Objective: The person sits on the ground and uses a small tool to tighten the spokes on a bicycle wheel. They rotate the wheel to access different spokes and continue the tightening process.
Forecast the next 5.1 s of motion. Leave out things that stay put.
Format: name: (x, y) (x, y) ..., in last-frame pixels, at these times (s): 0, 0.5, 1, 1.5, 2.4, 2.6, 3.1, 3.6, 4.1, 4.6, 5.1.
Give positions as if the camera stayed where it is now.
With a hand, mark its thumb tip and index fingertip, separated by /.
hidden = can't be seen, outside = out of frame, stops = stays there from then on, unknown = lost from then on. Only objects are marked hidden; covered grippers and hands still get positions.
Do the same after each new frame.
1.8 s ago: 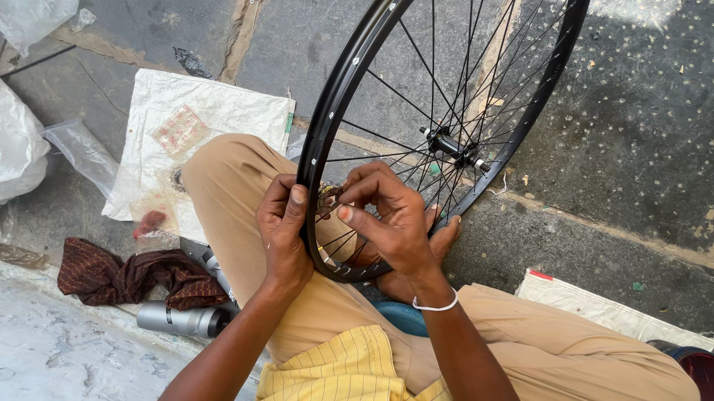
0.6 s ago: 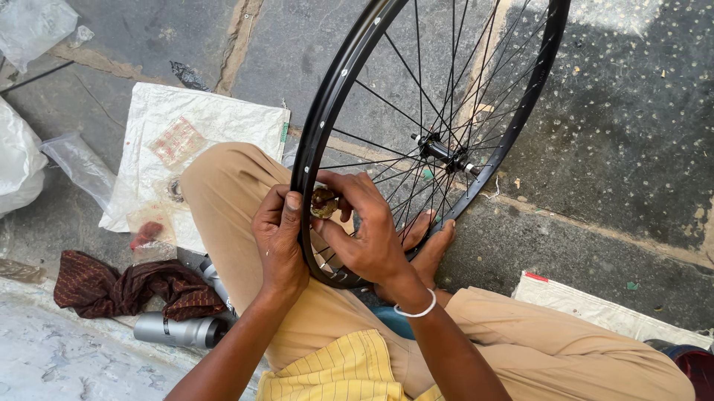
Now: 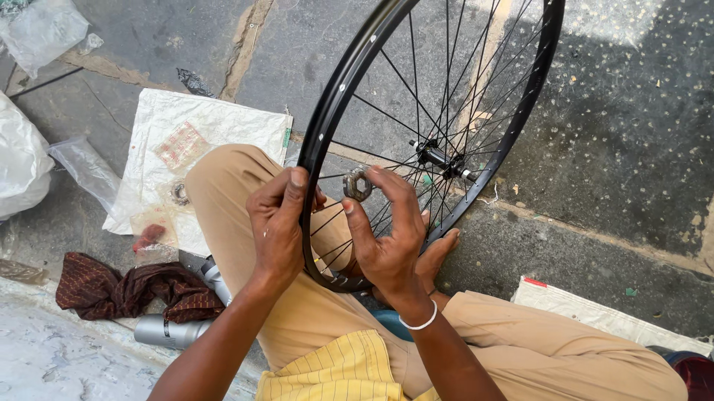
small round metal spoke wrench: (357, 185) (326, 206) (322, 201) (320, 205) (320, 209) (318, 202) (364, 190) (326, 211) stops
left hand: (296, 171)/(318, 198) (296, 201)/(301, 193) (293, 201)/(299, 196) (291, 203)/(296, 197) (294, 206)/(302, 194) (290, 200)/(288, 184) (308, 191)/(319, 218) (296, 204)/(309, 205) (304, 201)/(313, 204) (304, 206)/(315, 204) (300, 198)/(306, 190)
right hand: (347, 199)/(370, 173) (323, 210)/(333, 174) (319, 233)/(319, 187) (328, 222)/(333, 198) (326, 210)/(322, 167) (317, 239)/(317, 198) (353, 207)/(366, 185) (332, 217)/(340, 175) (331, 234)/(332, 217) (344, 220)/(345, 172) (326, 236)/(323, 204)

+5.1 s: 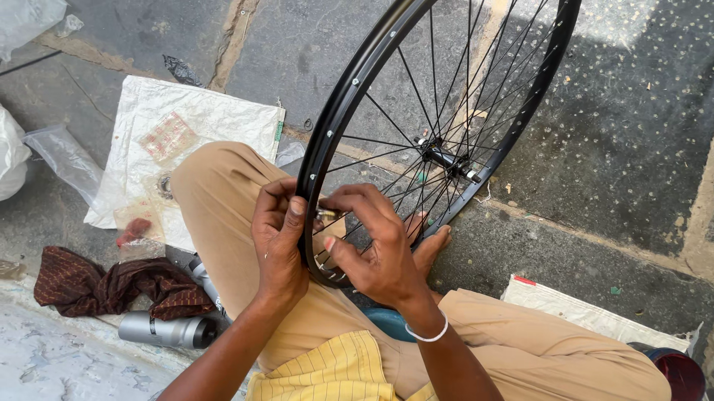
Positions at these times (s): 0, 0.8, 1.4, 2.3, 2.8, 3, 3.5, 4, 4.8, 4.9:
small round metal spoke wrench: (327, 214) (319, 200) (316, 200) (313, 197) (321, 195) (317, 192) (366, 173) (328, 200) stops
left hand: (295, 196)/(300, 187) (289, 193)/(293, 192) (288, 194)/(296, 196) (286, 193)/(294, 179) (294, 193)/(303, 193) (297, 191)/(307, 189) (303, 167)/(307, 199) (300, 189)/(308, 208) (295, 186)/(303, 184) (294, 191)/(303, 189)
right hand: (322, 236)/(319, 203) (332, 217)/(326, 197) (313, 229)/(307, 183) (313, 214)/(321, 191) (314, 204)/(324, 174) (317, 205)/(323, 176) (353, 191)/(373, 166) (345, 210)/(338, 197) (325, 214)/(332, 183) (329, 202)/(340, 183)

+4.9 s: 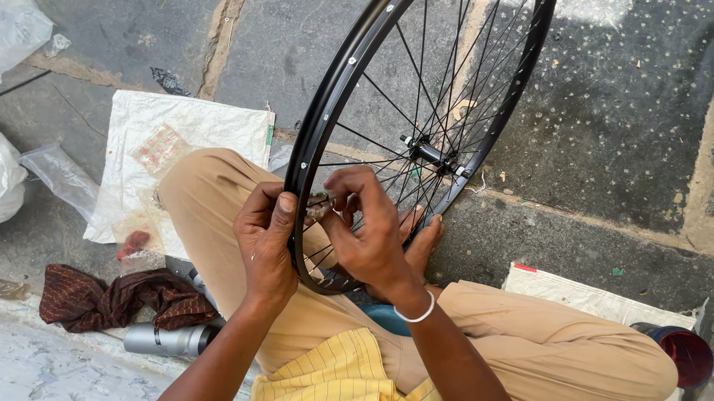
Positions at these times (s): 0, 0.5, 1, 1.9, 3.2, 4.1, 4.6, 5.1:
small round metal spoke wrench: (319, 206) (317, 211) (317, 207) (320, 210) (316, 217) (319, 219) (370, 192) (324, 210)
left hand: (287, 200)/(296, 198) (288, 195)/(299, 197) (284, 198)/(297, 198) (286, 211)/(294, 210) (282, 217)/(291, 211) (287, 219)/(298, 214) (290, 175)/(310, 204) (296, 201)/(309, 208)
right hand: (323, 210)/(332, 190) (317, 238)/(311, 203) (322, 206)/(328, 182) (321, 235)/(328, 200) (320, 235)/(322, 215) (321, 236)/(319, 190) (356, 204)/(380, 178) (322, 225)/(329, 200)

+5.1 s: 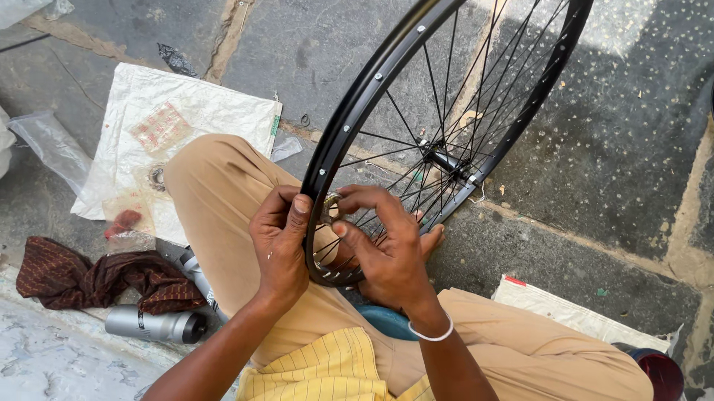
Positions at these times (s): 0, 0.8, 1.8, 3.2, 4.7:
black spoked bicycle wheel: (443, 160) (446, 160) (445, 163) (454, 170) (451, 168)
left hand: (302, 197)/(313, 204) (304, 207)/(314, 203) (302, 205)/(307, 204) (297, 203)/(301, 194) (301, 194)/(302, 181)
right hand: (328, 224)/(337, 199) (347, 215)/(353, 169) (335, 242)/(335, 211) (320, 229)/(325, 183) (329, 224)/(333, 200)

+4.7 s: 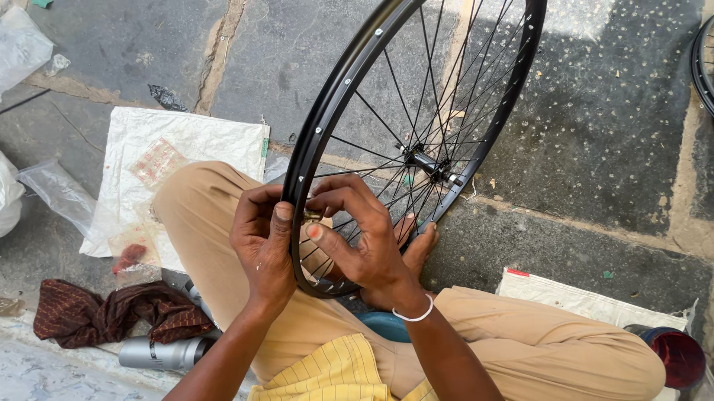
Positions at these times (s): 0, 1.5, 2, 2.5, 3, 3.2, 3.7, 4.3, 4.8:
black spoked bicycle wheel: (424, 162) (423, 156) (421, 156) (426, 159) (425, 157) (430, 158) (426, 158) (408, 154) (434, 161)
small round metal spoke wrench: (314, 215) (311, 208) (311, 208) (319, 215) (316, 212) (326, 216) (317, 211) (325, 196) (317, 216)
left hand: (281, 201)/(285, 189) (280, 199)/(290, 200) (284, 204)/(296, 198) (288, 206)/(296, 197) (290, 206)/(296, 197) (296, 216)/(304, 201) (289, 200)/(294, 205) (279, 155)/(289, 186) (288, 210)/(294, 213)
right hand: (314, 227)/(315, 204) (322, 231)/(326, 211) (322, 232)/(326, 222) (331, 227)/(324, 215) (327, 237)/(329, 222) (334, 212)/(333, 188) (322, 220)/(316, 188) (321, 210)/(336, 192) (331, 230)/(324, 214)

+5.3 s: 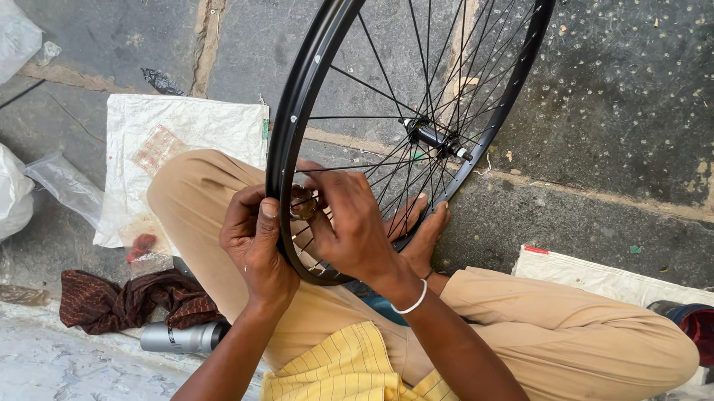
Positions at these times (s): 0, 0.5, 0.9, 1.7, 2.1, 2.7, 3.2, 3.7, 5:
black spoked bicycle wheel: (431, 136) (427, 136) (427, 138) (428, 138) (416, 137) (409, 132) (418, 127) stops
small round metal spoke wrench: (302, 203) (300, 199) (303, 201) (306, 209) (304, 200) (352, 189) (316, 204) (306, 206) (312, 200)
left hand: (268, 204)/(275, 196) (268, 203)/(278, 195) (268, 207)/(275, 201) (277, 212)/(283, 198) (261, 196)/(267, 189) (290, 190)/(294, 220) (282, 201)/(297, 197) (281, 196)/(292, 195) (282, 203)/(301, 186)
right hand: (315, 205)/(305, 162) (304, 231)/(297, 191) (300, 233)/(291, 192) (311, 210)/(296, 177) (298, 222)/(304, 197) (341, 203)/(349, 179) (319, 209)/(327, 168) (307, 233)/(299, 201) (313, 206)/(320, 190)

